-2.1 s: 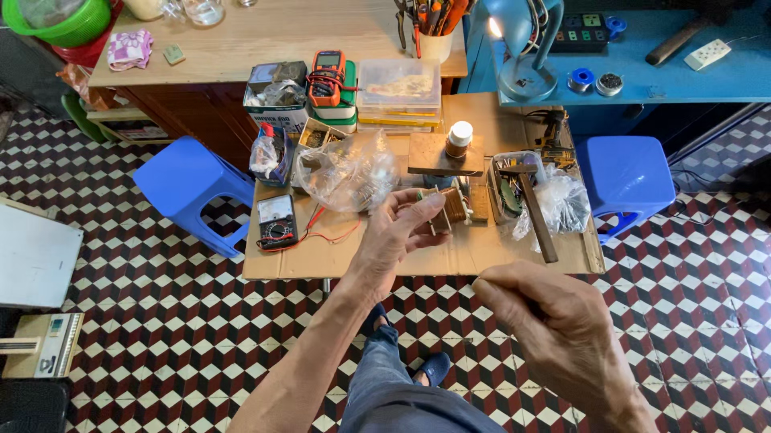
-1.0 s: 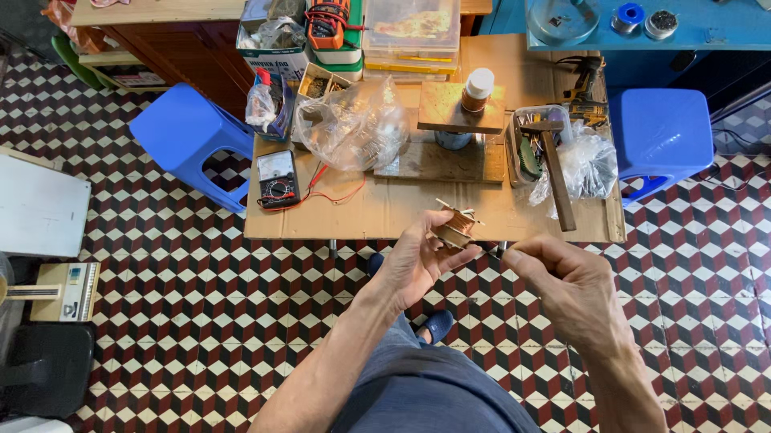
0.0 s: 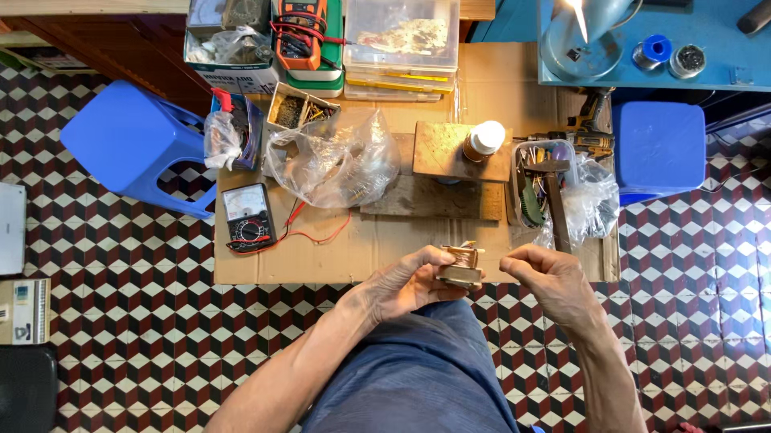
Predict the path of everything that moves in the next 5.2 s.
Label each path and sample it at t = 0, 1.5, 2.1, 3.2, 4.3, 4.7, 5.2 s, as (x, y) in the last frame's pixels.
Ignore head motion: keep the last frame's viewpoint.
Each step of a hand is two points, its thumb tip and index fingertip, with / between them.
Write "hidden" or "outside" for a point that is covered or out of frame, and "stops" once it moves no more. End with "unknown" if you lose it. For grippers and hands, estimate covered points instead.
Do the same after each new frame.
transformer bobbin with copper winding: (460, 266) (464, 245) (470, 243) (477, 261) (474, 270) (469, 266) (465, 274)
left hand: (444, 256)/(468, 258) (462, 240)/(468, 241) (470, 241)/(475, 236) (473, 270)/(475, 257) (466, 275)/(472, 262) (465, 266)/(466, 265) (469, 269)/(466, 272)
right hand: (509, 263)/(503, 272) (488, 246)/(480, 248) (504, 253)/(486, 246) (472, 284)/(486, 250) (461, 288)/(485, 263) (455, 279)/(485, 259) (452, 285)/(483, 267)

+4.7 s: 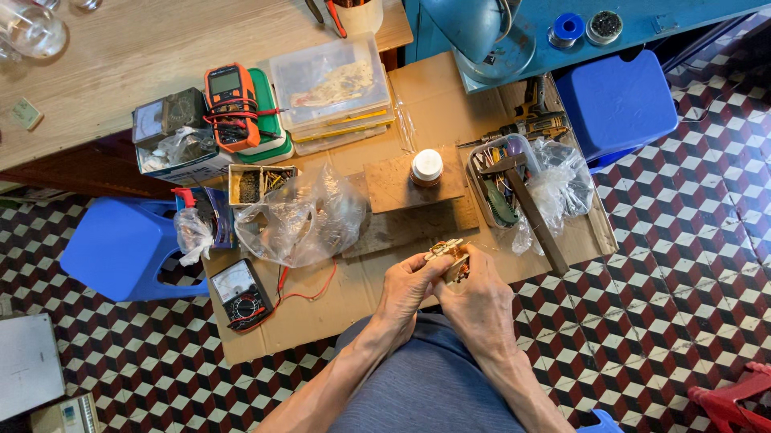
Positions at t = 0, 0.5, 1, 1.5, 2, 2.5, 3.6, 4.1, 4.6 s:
transformer bobbin with copper winding: (449, 259) (449, 268) (446, 271) (446, 268) (444, 266) (440, 267) (426, 271) (440, 267) (436, 268)
left hand: (445, 260)/(449, 259) (452, 262)/(452, 265) (440, 276)/(446, 262) (432, 274)/(440, 251) (435, 268)/(445, 263) (437, 262)/(441, 266) (422, 278)/(433, 258) (433, 271)/(439, 248) (428, 266)/(430, 243)
right hand: (438, 277)/(463, 247) (439, 284)/(464, 255) (443, 296)/(452, 260) (434, 291)/(461, 255) (436, 289)/(461, 254) (429, 288)/(456, 254) (420, 302)/(444, 260) (436, 291)/(462, 254) (425, 297)/(455, 258)

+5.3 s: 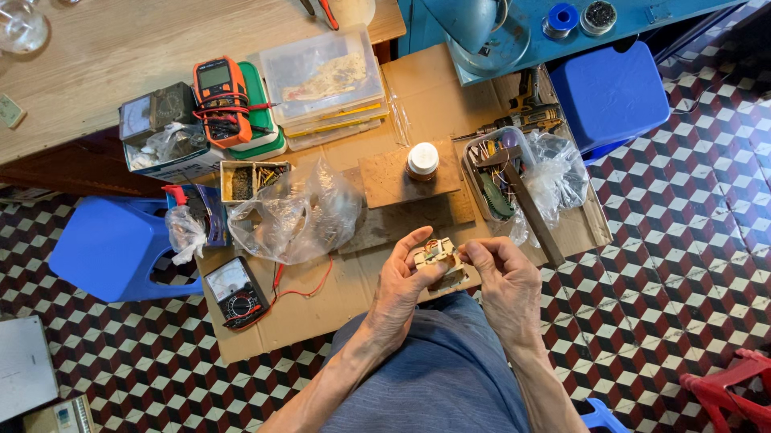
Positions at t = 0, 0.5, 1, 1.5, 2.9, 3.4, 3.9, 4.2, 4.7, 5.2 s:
transformer bobbin with copper winding: (441, 263) (437, 262) (430, 252) (427, 248) (410, 241) (407, 235) (416, 226) (429, 222) (446, 193) (449, 178)
left hand: (440, 264)/(430, 230) (429, 262)/(434, 232) (416, 258)/(424, 225) (416, 252)/(416, 222) (403, 245)/(409, 219) (391, 227)/(407, 211) (403, 225)/(414, 205) (415, 231)/(416, 205) (437, 220)/(426, 174) (443, 199)/(427, 160)
right hand: (473, 247)/(467, 248) (474, 241)/(464, 243) (428, 276)/(448, 246) (417, 272)/(448, 237) (441, 224)/(440, 221) (423, 211)/(425, 212) (427, 195)/(428, 201) (436, 188)/(435, 194) (450, 147)/(447, 152) (451, 170)/(443, 173)

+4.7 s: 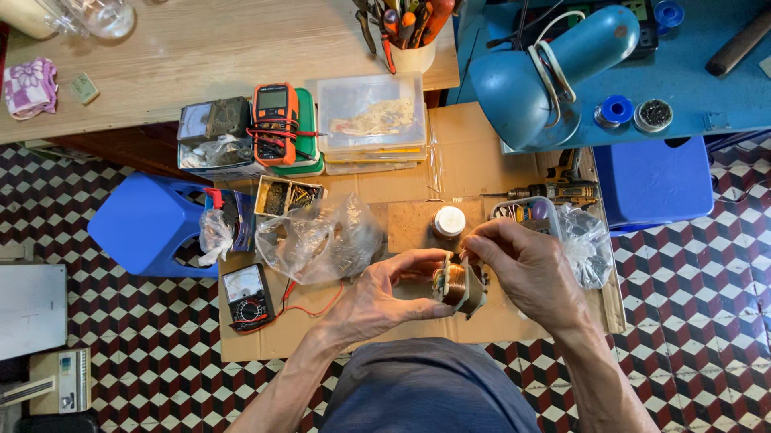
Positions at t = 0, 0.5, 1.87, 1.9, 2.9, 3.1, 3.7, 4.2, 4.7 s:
transformer bobbin with copper winding: (460, 285) (467, 265) (469, 284) (470, 285) (466, 254) (472, 273) (482, 293) (469, 260) (481, 266)
left hand: (446, 314)/(446, 258) (456, 295)/(450, 245) (455, 307)/(453, 262) (455, 308)/(454, 263) (459, 273)/(448, 241) (464, 293)/(453, 254) (468, 320)/(463, 272) (452, 273)/(464, 255) (468, 280)/(470, 260)
right hand: (473, 242)/(470, 242) (471, 252)/(464, 251) (474, 240)/(473, 234) (476, 237)/(474, 232) (490, 301)/(485, 296) (491, 269)/(485, 261) (482, 246)/(482, 244) (485, 283)/(476, 281) (494, 292)/(490, 290)

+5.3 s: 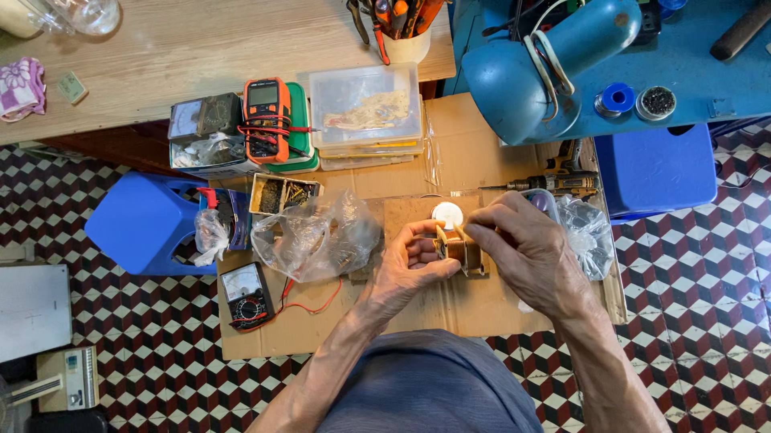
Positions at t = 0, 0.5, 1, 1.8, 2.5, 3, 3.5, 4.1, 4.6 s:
transformer bobbin with copper winding: (459, 250) (460, 256) (462, 267) (447, 224) (450, 240) (461, 261) (468, 277) (452, 247) (447, 225)
left hand: (453, 267)/(441, 228) (452, 277)/(443, 232) (453, 291)/(449, 237) (434, 239)/(435, 220) (453, 263)/(432, 225) (462, 288)/(442, 239) (462, 308)/(453, 251) (441, 265)/(437, 230) (431, 238)/(440, 224)
right hand: (473, 230)/(470, 225) (467, 215)/(465, 210) (461, 222)/(460, 224) (471, 254)/(467, 255) (474, 259)/(471, 253) (462, 226)/(459, 221) (460, 229)/(458, 229) (464, 255)/(452, 256) (473, 255)/(467, 253)

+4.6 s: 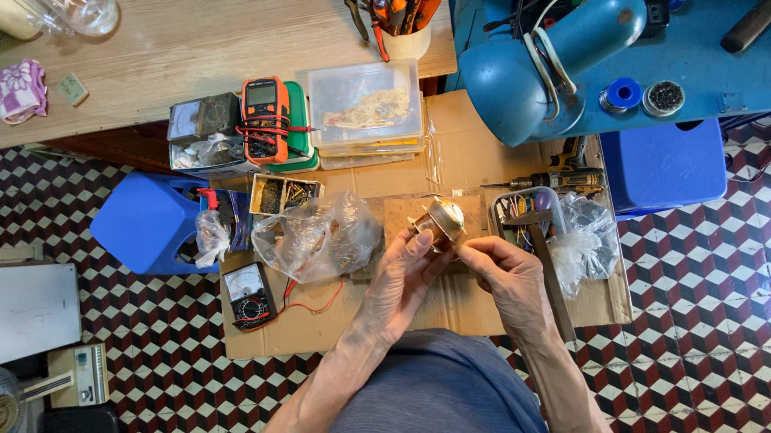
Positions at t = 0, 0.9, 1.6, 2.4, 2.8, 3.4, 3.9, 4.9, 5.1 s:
transformer bobbin with copper winding: (440, 224) (452, 255) (453, 264) (423, 221) (432, 225) (437, 248) (437, 262) (409, 223) (413, 222)
left hand: (422, 237)/(432, 222) (447, 274)/(432, 235) (447, 287)/(434, 241) (404, 234)/(415, 223) (418, 236)/(423, 227) (434, 262)/(421, 229) (434, 280)/(422, 235) (389, 233)/(403, 218) (392, 234)/(407, 219)
right hand: (468, 253)/(461, 251) (459, 231)/(456, 224) (452, 225)/(450, 222) (456, 262)/(450, 260) (460, 259)/(458, 257) (443, 230)/(444, 219) (440, 231)/(439, 222) (459, 261)/(457, 261) (461, 265)/(459, 262)

